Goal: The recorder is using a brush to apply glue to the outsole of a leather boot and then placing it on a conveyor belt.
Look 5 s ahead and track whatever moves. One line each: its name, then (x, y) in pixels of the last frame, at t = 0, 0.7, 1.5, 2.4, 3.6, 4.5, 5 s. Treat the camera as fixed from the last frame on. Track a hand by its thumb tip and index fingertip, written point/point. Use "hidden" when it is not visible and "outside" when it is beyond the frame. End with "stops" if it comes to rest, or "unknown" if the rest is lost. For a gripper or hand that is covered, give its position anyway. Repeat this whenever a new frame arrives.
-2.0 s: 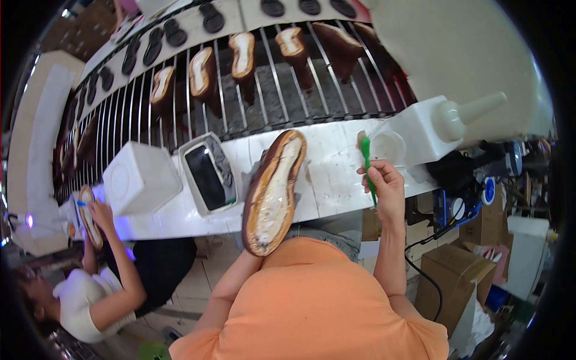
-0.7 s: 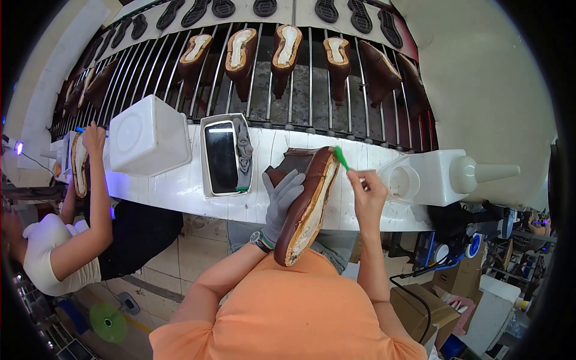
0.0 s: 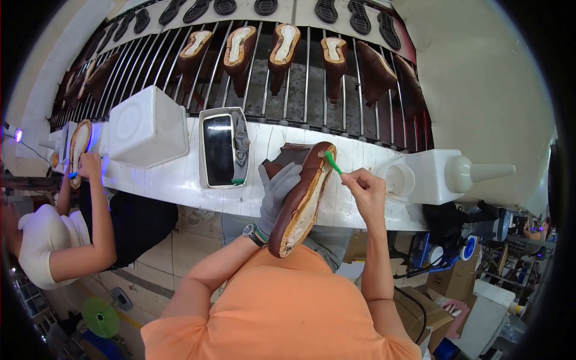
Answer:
brown leather boot: (301, 198) (304, 196) (310, 189) (324, 148) (291, 131) (237, 159) (243, 163)
green glue brush: (337, 169) (316, 224) (341, 179) (347, 129) (397, 177) (399, 194) (398, 195)
left hand: (307, 198)/(296, 179) (313, 198)/(300, 171) (321, 198)/(316, 158) (305, 171)/(324, 148) (285, 162)/(291, 124) (228, 138)/(280, 133) (230, 158)/(268, 150)
right hand: (344, 175)/(345, 180) (322, 230)/(324, 223) (343, 195)/(346, 193) (364, 140)/(373, 133) (397, 188)/(401, 186) (401, 203)/(405, 205) (401, 206)/(405, 208)

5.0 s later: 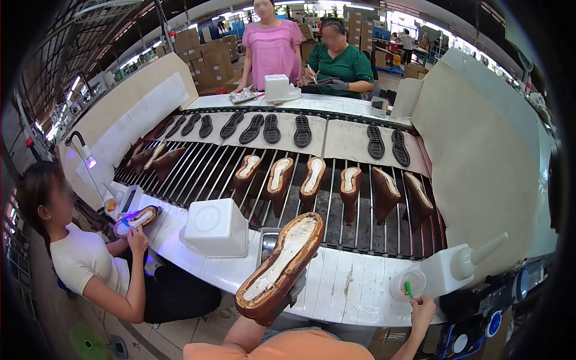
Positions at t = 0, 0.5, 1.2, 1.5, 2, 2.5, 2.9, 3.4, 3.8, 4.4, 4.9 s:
brown leather boot: (280, 265) (274, 258) (282, 254) (279, 259) (277, 264) (289, 267) (290, 268) stops
green glue brush: (410, 293) (409, 298) (414, 307) stops
left hand: (271, 260)/(299, 259) (260, 255)/(282, 252) (267, 240)/(284, 233) (267, 244)/(288, 238) (267, 256)/(285, 249) (275, 254)/(298, 255) (276, 251)/(294, 245) (287, 245)/(305, 242) (285, 246)/(302, 239) (282, 244)/(303, 240) (286, 244)/(305, 241)
right hand: (413, 302)/(418, 303) (407, 303)/(413, 304) (312, 293)/(311, 269) (311, 321)/(308, 294) unknown

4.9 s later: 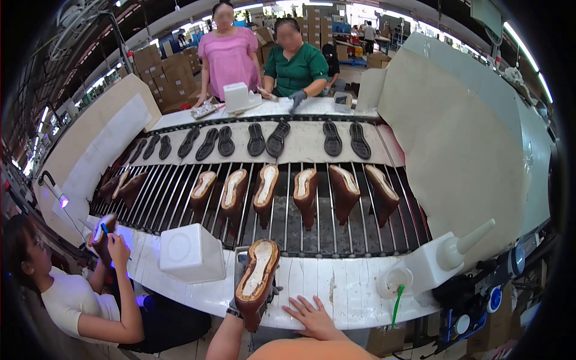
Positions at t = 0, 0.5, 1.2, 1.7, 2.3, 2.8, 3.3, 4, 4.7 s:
right hand: (295, 332)/(284, 308) (296, 332)/(285, 307) (308, 320)/(305, 305) (392, 310)/(403, 308) (396, 307)/(401, 306) (397, 306)/(399, 306) stops

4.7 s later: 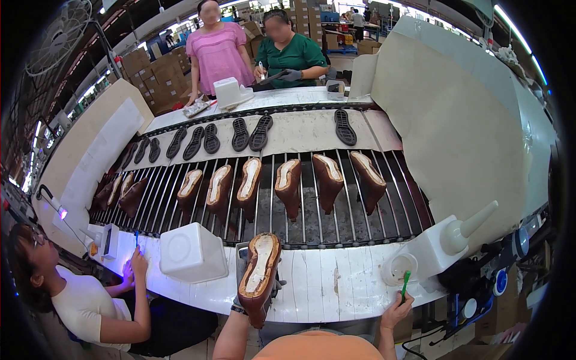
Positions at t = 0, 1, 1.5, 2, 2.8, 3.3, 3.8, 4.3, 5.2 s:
brown leather boot: (259, 274) (265, 273) (268, 273) (269, 273) (271, 273) (273, 272) (275, 272) (277, 271) (281, 272)
green glue brush: (404, 288) (407, 287) (409, 285) (410, 284) (411, 284) (412, 283) (413, 283) stops
left hand: (248, 256)/(269, 249) (255, 257)/(275, 250) (258, 257)/(277, 249) stops
right hand: (401, 294)/(403, 294) (404, 293)/(407, 294) (406, 292)/(409, 292) (407, 291)/(409, 292) (408, 291)/(410, 292) (408, 290)/(411, 291) (410, 290)/(412, 290) stops

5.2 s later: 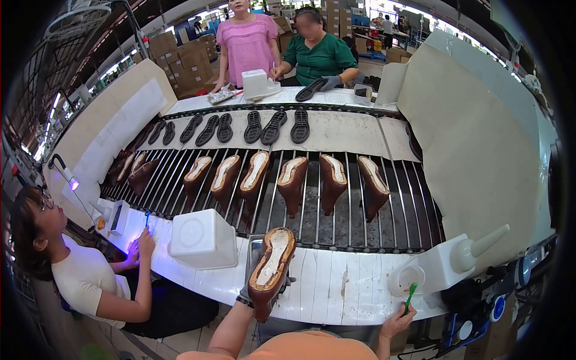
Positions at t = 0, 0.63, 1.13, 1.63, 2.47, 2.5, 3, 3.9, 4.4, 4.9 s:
brown leather boot: (272, 267) (274, 268) (276, 268) (273, 269) (285, 276) (285, 275) (314, 275) (340, 278) (348, 275) (352, 280)
green glue brush: (409, 300) (411, 298) (413, 297) (424, 296) (416, 290) (416, 289) (424, 278) (375, 269) (381, 238) (388, 217)
left hand: (265, 251)/(283, 246) (266, 252)/(285, 247) (268, 251)/(289, 246) (282, 268)/(283, 252) (270, 260)/(298, 266) (269, 260)/(297, 264) (292, 259)/(314, 251) (329, 278)/(338, 252) (350, 292)/(342, 249) (352, 302)/(349, 258)
right hand: (404, 306)/(407, 306) (407, 305)/(408, 306) (409, 305)/(410, 306) (421, 304)/(424, 301) (419, 301)/(422, 301) (419, 301)/(422, 301) (422, 282)/(421, 279) (382, 274)/(385, 267) (389, 246)/(393, 242) (401, 225)/(403, 221)

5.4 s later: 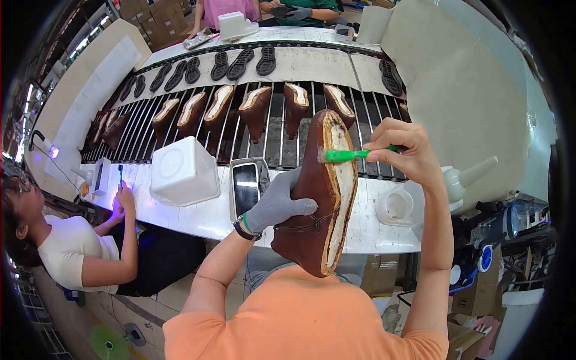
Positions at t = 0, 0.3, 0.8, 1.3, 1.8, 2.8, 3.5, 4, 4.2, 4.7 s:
brown leather boot: (320, 196) (324, 194) (323, 198) (318, 190) (299, 165) (313, 183) (322, 217) (327, 237) (327, 232) (333, 235)
green glue brush: (356, 154) (356, 118) (360, 164) (352, 223) (363, 198) (361, 197) (365, 208) (367, 201) (361, 190) (369, 196)
left hand: (319, 208)/(322, 174) (323, 206)/(324, 173) (320, 197)/(325, 177) (310, 181)/(320, 169) (284, 151)/(291, 139) (298, 158)/(307, 158) (324, 176)/(341, 185) (375, 231)/(368, 215) (377, 223)/(368, 209) (371, 234)/(370, 222)
right hand: (371, 157)/(374, 150) (371, 128)/(376, 128) (374, 168)/(379, 160) (370, 220)/(369, 209) (372, 202)/(374, 196) (373, 200)/(373, 190) (377, 209)/(374, 199) (377, 201)/(373, 191) (373, 193)/(374, 186) (379, 197)/(375, 187)

